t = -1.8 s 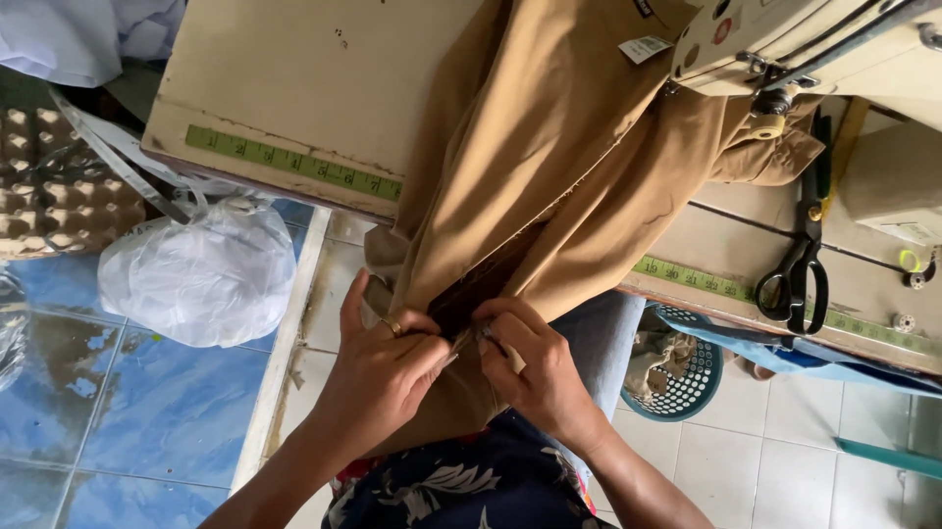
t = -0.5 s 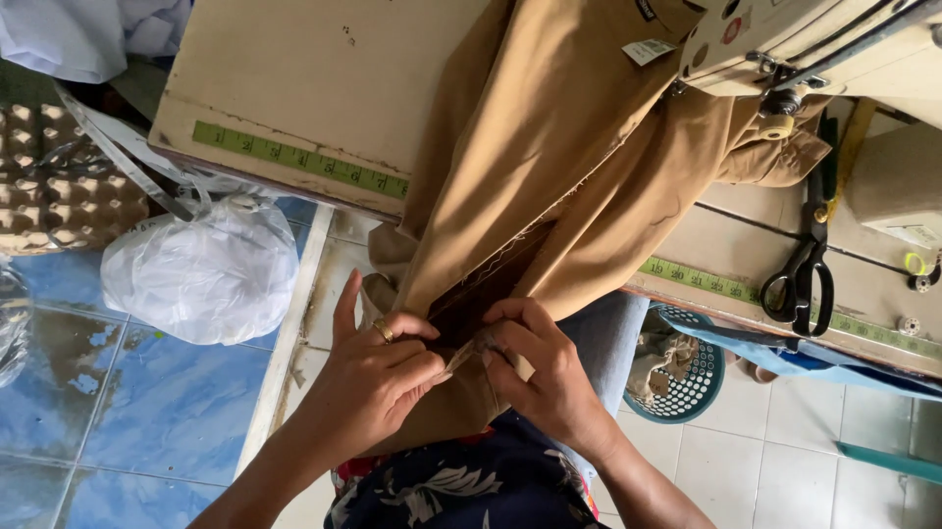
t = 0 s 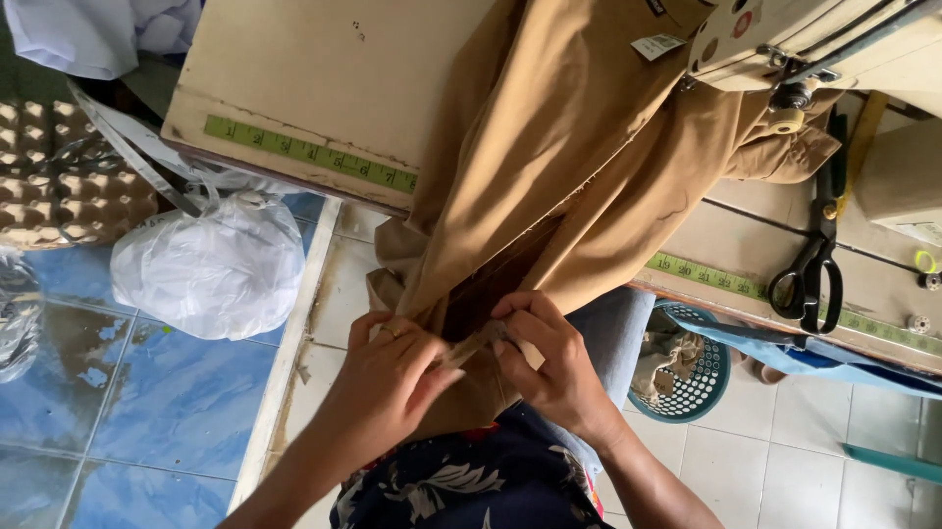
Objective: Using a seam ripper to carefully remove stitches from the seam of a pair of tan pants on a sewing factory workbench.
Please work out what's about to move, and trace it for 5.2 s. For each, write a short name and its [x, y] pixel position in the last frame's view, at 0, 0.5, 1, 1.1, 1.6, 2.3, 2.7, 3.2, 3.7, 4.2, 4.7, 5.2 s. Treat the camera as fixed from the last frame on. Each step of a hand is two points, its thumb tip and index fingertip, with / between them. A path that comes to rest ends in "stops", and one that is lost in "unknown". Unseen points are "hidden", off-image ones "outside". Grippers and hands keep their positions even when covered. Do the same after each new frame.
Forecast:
tan pants: [562, 184] [560, 196] [556, 200] [557, 200] [563, 196] [612, 141] [610, 120] [665, 58] [625, 129] [634, 114] [621, 110] [648, 70]
small metal razor blade: [495, 332] [483, 344] [485, 346] [485, 346] [492, 357] [647, 180] [669, 195] [697, 213] [672, 220] [689, 221] [686, 215] [797, 204]
left hand: [459, 374]/[445, 371] [463, 368]/[446, 387] [450, 383]/[433, 398] [450, 382]/[433, 398] [439, 388]/[428, 398] [584, 185]/[612, 134] [622, 118]/[626, 77] [581, 83]/[625, 67] [657, 106]/[668, 103] [650, 95]/[647, 93] [655, 85]/[663, 77] [690, 133]/[690, 119]
right hand: [502, 342]/[510, 354] [490, 357]/[496, 366] [491, 363]/[497, 371] [485, 365]/[492, 370] [502, 372]/[507, 377] [664, 177]/[667, 160] [675, 146]/[677, 139] [737, 185]/[726, 182] [696, 206]/[700, 225] [720, 209]/[728, 222] [714, 207]/[719, 218] [827, 182]/[852, 178]

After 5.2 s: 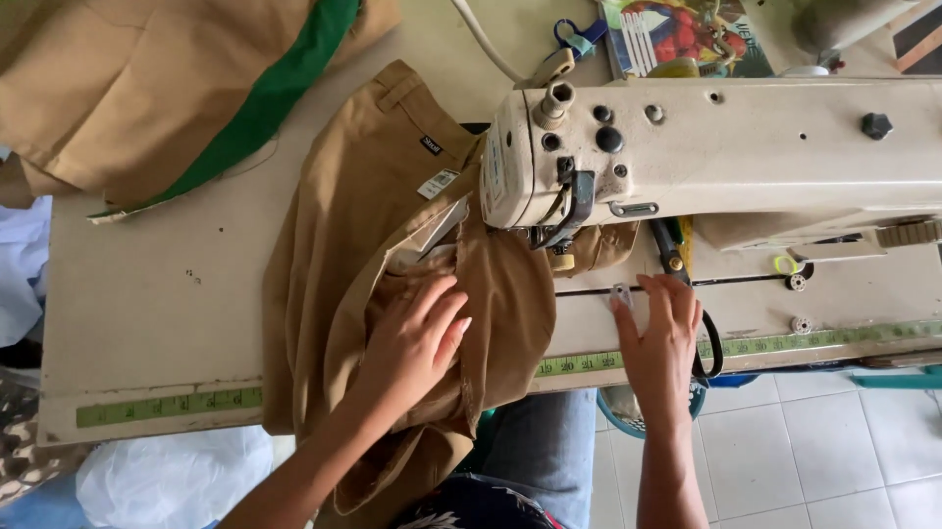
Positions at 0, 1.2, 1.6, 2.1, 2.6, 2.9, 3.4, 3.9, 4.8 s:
tan pants: [405, 287] [432, 278] [448, 272] [454, 260] [454, 260] [451, 237] [444, 227] [438, 247] [434, 278]
left hand: [466, 321]/[467, 301] [472, 306]/[481, 272] [477, 257]/[477, 230] [470, 217]/[476, 192] [462, 213]/[455, 204] [470, 164]/[459, 157] [472, 126]/[469, 121] [334, 387]/[340, 371] [331, 415]/[332, 413]
right hand: [617, 298]/[641, 282] [570, 236]/[583, 216] [510, 248]/[514, 237] [538, 238]/[545, 240] [567, 248]/[569, 246] [554, 244]/[558, 238] [560, 253]/[563, 242] [767, 332]/[741, 325] [729, 443]/[706, 387]

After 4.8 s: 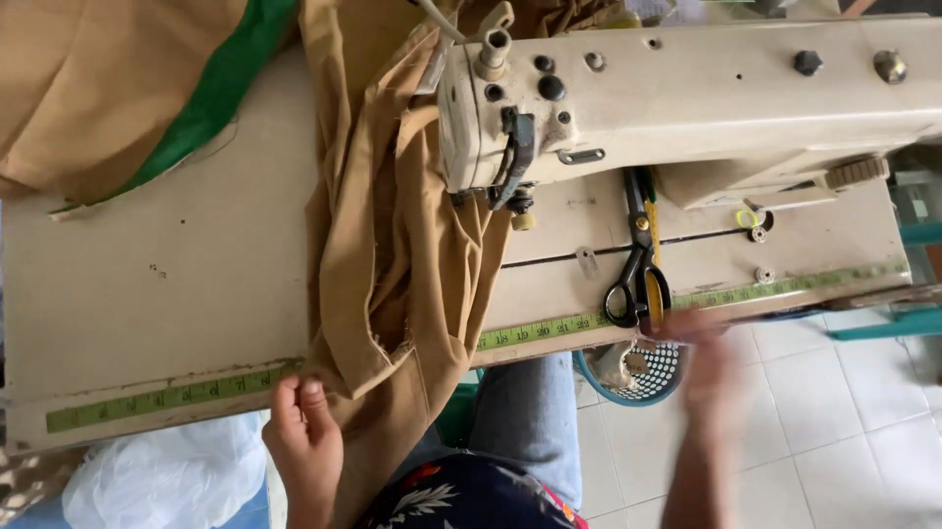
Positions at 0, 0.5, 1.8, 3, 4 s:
tan pants: [405, 242] [410, 321] [419, 297] [382, 322] [365, 323]
small metal razor blade: [587, 263] [587, 263] [587, 263] [420, 333] [419, 359]
left hand: [310, 384]/[312, 383] [302, 383]/[311, 388] [289, 364]/[293, 347] [391, 387]/[394, 392] [375, 386]/[383, 395]
right hand: [699, 375]/[677, 327] [492, 478]/[504, 489] [601, 314]/[612, 301] [406, 358]/[405, 348] [401, 373]/[403, 363]

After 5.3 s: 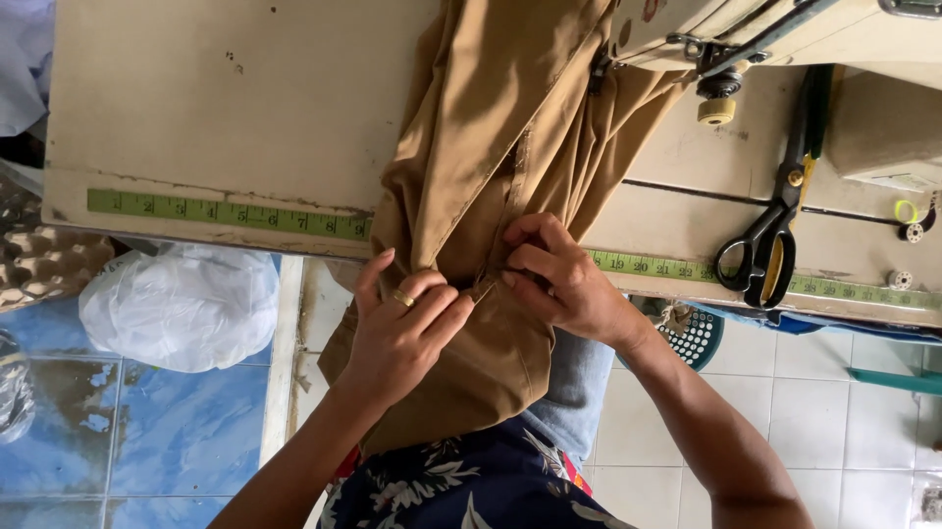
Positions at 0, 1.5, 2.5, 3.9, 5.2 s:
small metal razor blade: [495, 276] [488, 281] [490, 283] [499, 287] [488, 304]
left hand: [456, 294]/[466, 305] [472, 301]/[473, 307] [459, 312]/[466, 318] [463, 329]/[455, 329] [460, 326]/[461, 335]
right hand: [507, 277]/[508, 265] [495, 290]/[493, 280] [499, 295]/[501, 289] [506, 289]/[515, 291] [498, 309]/[500, 306]

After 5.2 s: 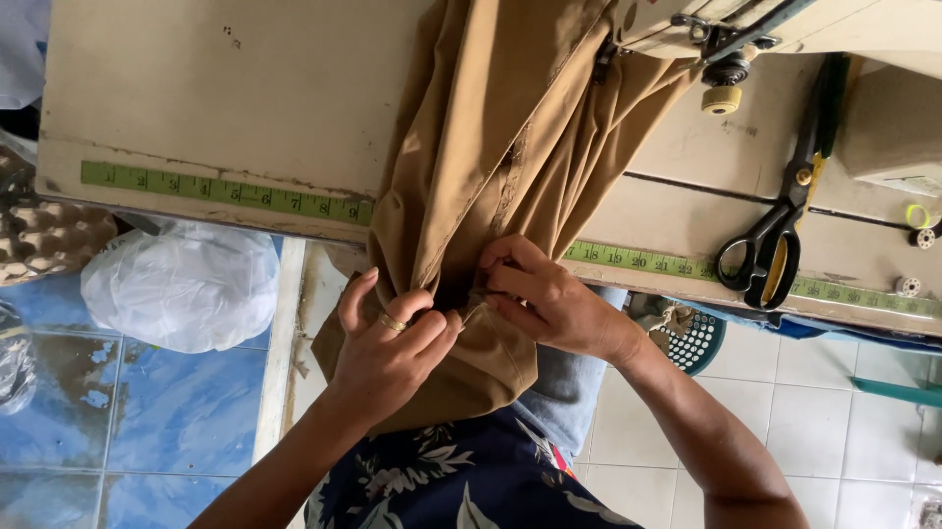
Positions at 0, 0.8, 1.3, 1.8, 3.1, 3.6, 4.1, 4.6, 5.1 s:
small metal razor blade: [477, 292] [472, 299] [494, 294] [471, 312] hidden hidden hidden hidden [469, 340]
left hand: [448, 314]/[449, 323] [438, 326]/[442, 335] [468, 336]/[457, 312] [457, 343]/[453, 348] [430, 361]/[433, 379] [427, 371]/[427, 388] [426, 376]/[422, 396] [422, 391]/[414, 413] [420, 404]/[407, 418]
right hand: [487, 298]/[489, 295] [481, 311]/[484, 304] [492, 306]/[502, 304] [479, 319]/[479, 312] [477, 335]/[478, 333] [471, 346]/[482, 353] [470, 349]/[482, 353] [463, 358]/[475, 357] [477, 347]/[473, 340]

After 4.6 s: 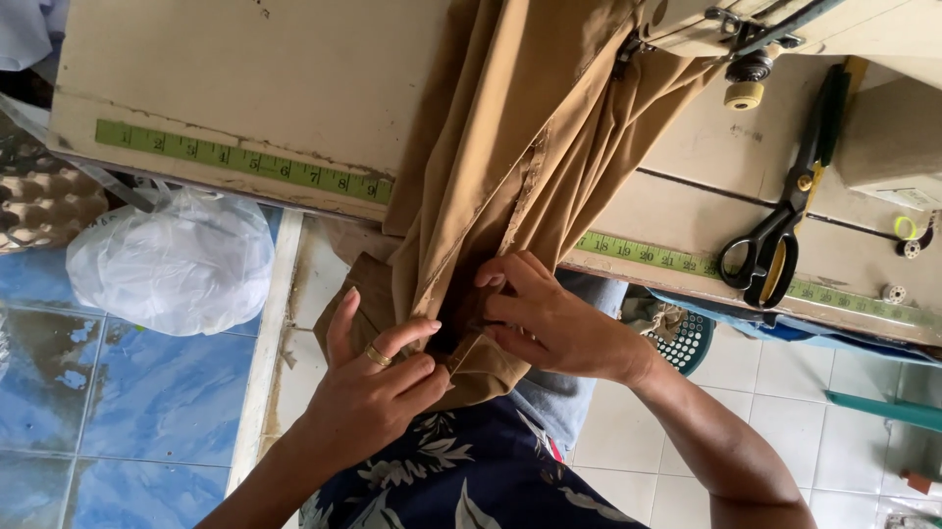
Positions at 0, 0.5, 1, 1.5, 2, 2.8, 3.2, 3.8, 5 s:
tan pants: [511, 191] [507, 191] [511, 205] [517, 205] [489, 100] [525, 65] [606, 50] [620, 63] [594, 92]
small metal razor blade: hidden [493, 314] [522, 331] [613, 206] [589, 88] [626, 162] hidden hidden [669, 235]
left hand: [440, 366]/[431, 387] [438, 378]/[425, 390] [387, 301]/[391, 291] [329, 300]/[347, 288] [322, 56]/[338, 61] [512, 258]/[535, 249] [622, 200]/[617, 213] [659, 178]/[659, 171] [667, 262]/[719, 180]
right hand: [485, 333]/[494, 333] [502, 321]/[496, 314] [527, 343]/[528, 342] [613, 220]/[609, 232] [595, 141]/[573, 124] [622, 178]/[597, 167] [636, 341]/[634, 345] [648, 292]/[644, 288] [675, 236]/[655, 260]

